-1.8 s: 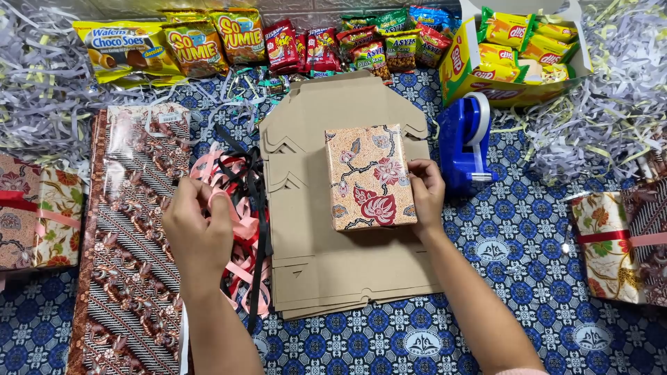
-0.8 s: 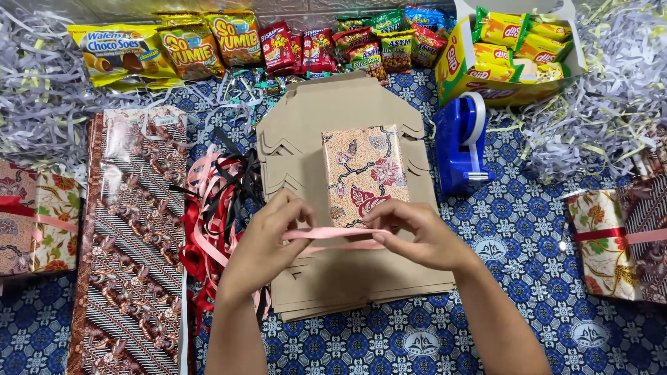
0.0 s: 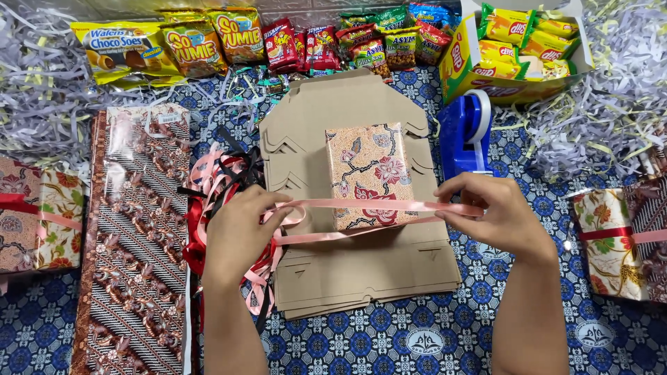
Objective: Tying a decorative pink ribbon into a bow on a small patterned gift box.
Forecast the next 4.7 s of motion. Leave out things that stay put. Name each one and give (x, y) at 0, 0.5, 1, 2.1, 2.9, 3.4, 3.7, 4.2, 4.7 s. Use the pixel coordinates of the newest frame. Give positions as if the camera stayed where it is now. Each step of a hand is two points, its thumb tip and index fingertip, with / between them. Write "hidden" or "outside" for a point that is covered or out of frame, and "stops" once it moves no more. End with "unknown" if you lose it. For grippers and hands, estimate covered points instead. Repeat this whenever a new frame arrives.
pink satin ribbon: (360, 204) (361, 217) (361, 211) (368, 211) (380, 197) (371, 195) (370, 196) stops
left hand: (287, 213)/(292, 205) (266, 229)/(271, 225) (295, 249)/(271, 205) (331, 197)/(336, 224) (287, 193)/(283, 195) (219, 196)/(231, 185) (206, 198)/(216, 180) (195, 204)/(201, 182) (341, 195)/(323, 194)
right hand: (444, 209)/(437, 197) (442, 218)/(444, 201) (430, 222)/(427, 209) (417, 212)/(409, 213) (490, 199)/(477, 199) (504, 198)/(489, 202) (532, 199)/(513, 205) (546, 214)/(518, 210) (404, 183)/(410, 163)

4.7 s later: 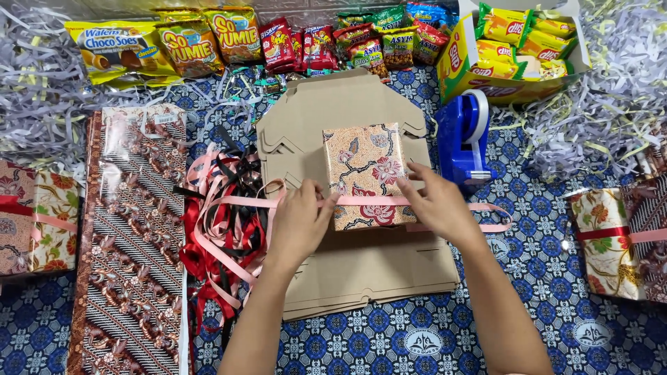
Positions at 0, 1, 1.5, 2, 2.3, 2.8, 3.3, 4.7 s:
peach floral patterned gift box: (367, 176) (401, 143) (359, 192) (361, 192) (355, 195) (358, 187) stops
pink satin ribbon: (367, 200) (356, 210) (480, 204) (485, 206) (484, 205) (413, 227) (412, 200) (404, 183)
left hand: (339, 195)/(321, 195) (311, 206)/(306, 215) (308, 203)/(306, 210) (317, 190)/(306, 203) (322, 188)/(313, 190) (307, 193)/(310, 187) (308, 188)/(308, 176) (321, 192)/(313, 174)
right hand: (402, 183)/(407, 162) (431, 164)/(435, 191) (400, 192)/(395, 189) (419, 220)/(406, 207) (408, 222)/(404, 217) (422, 199)/(409, 198) (407, 206)/(399, 191) (423, 174)/(411, 169)

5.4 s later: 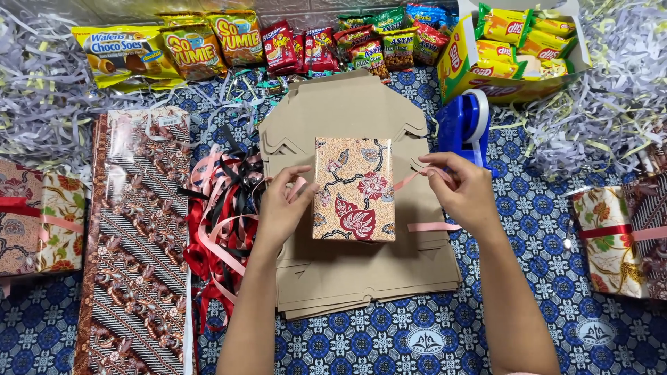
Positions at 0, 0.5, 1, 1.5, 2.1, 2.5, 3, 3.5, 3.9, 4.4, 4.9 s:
pink satin ribbon: (409, 179) (407, 191) (410, 195) (399, 175) (383, 185) (378, 173) (376, 176) (381, 149) (372, 160) (354, 168) (375, 158)
left hand: (318, 185)/(310, 166) (311, 195)/(315, 179) (310, 184)/(314, 174) (339, 174)/(333, 154) (353, 169)/(356, 163) (364, 162)/(380, 141) (365, 168)/(369, 139) (350, 150)/(344, 153) (372, 164)/(376, 149) (380, 160)/(380, 178) (358, 137)/(379, 144)
right hand: (434, 175)/(423, 161) (420, 194)/(402, 171) (404, 194)/(403, 181) (393, 171)/(393, 162) (381, 183)/(376, 177) (376, 172)/(373, 162) (379, 170)/(376, 164) (398, 136)/(395, 121) (372, 151)/(368, 141) (364, 146)/(349, 140) (416, 167)/(410, 150)

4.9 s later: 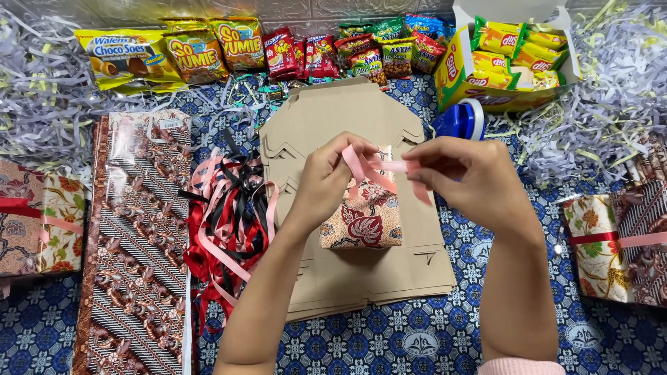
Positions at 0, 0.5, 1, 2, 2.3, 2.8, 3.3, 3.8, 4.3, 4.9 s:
peach floral patterned gift box: (361, 197) (361, 197) (368, 202) (371, 187) (369, 185) (368, 186) (366, 185) (366, 187) (369, 189) (362, 184)
pink satin ribbon: (373, 167) (385, 199) (370, 186) (366, 183) (365, 181) (363, 182) (366, 178) (369, 178) stops
left hand: (357, 147)/(377, 154) (396, 196)/(393, 199) (347, 176)/(356, 200) (307, 173)/(316, 192) (300, 195)/(319, 191) (339, 197)/(338, 172) (323, 187)/(340, 177) (347, 182)/(349, 177) (342, 191)/(345, 190) (328, 187)/(352, 186)
right hand: (413, 176)/(406, 159) (384, 180)/(380, 151) (375, 194)/(408, 185) (417, 166)/(443, 181) (423, 173)/(440, 187) (391, 176)/(384, 163) (405, 172)/(390, 173) (400, 174)/(393, 172) (397, 163)/(397, 168) (401, 188)/(397, 185)

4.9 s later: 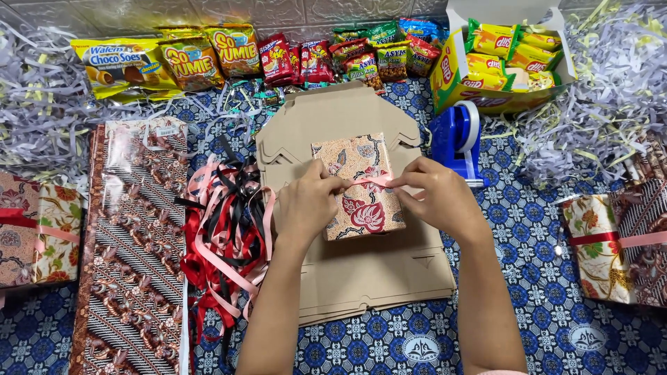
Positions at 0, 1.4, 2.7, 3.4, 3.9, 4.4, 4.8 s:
peach floral patterned gift box: (359, 187) (371, 195) stops
pink satin ribbon: (370, 181) (379, 186) stops
left hand: (324, 192)/(349, 190) (333, 199)/(360, 192) (336, 205)/(373, 191) (343, 206)/(371, 198) stops
right hand: (398, 192)/(395, 188) (406, 177)/(412, 181) (407, 166)/(408, 178) (408, 202)/(410, 204) (392, 195)/(388, 192) (389, 189)/(383, 189) (390, 188)/(389, 190)

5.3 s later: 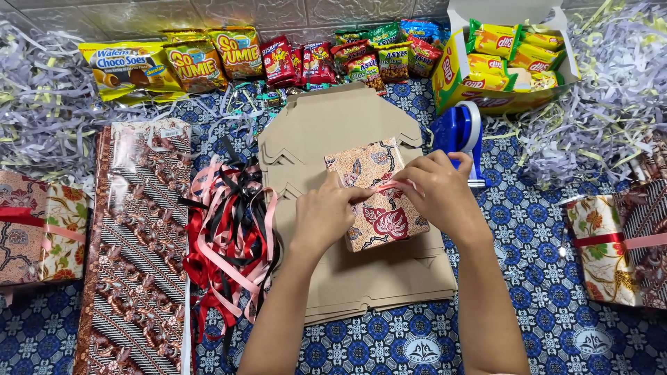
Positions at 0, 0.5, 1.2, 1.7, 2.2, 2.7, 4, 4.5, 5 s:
pink satin ribbon: (385, 186) (377, 186) (387, 184) (385, 188) (385, 188) (381, 190) (363, 190) stops
left hand: (343, 205)/(371, 198) (336, 195)/(365, 173) (339, 200)/(371, 194) (340, 199)/(368, 197) (339, 200)/(368, 198) (340, 199)/(368, 198) (350, 199)/(345, 190) (342, 203)/(336, 208) (347, 198)/(343, 202)
right hand: (399, 186)/(398, 182) (405, 171)/(408, 179) (406, 181)/(410, 179) (399, 190)/(398, 195) (411, 192)/(414, 194) (392, 198)/(394, 204) (380, 183)/(380, 177) stops

